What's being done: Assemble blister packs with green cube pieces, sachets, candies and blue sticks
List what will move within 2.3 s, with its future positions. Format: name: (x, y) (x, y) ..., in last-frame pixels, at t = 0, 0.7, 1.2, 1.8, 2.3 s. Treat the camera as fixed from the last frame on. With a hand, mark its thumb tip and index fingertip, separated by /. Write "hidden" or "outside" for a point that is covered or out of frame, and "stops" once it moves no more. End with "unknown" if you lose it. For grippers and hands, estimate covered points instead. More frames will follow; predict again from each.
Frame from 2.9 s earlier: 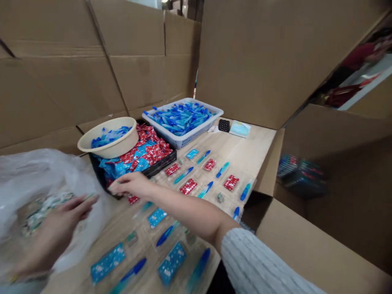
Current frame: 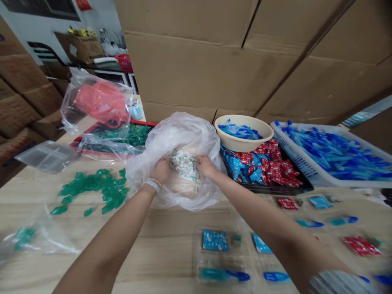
left hand: (172, 168)/(173, 162) (173, 182)/(177, 182) (177, 188)/(181, 187) stops
right hand: (198, 163)/(192, 161) (193, 174)/(190, 175) (181, 186)/(176, 184) (181, 185)/(178, 188) (178, 181)/(176, 183)

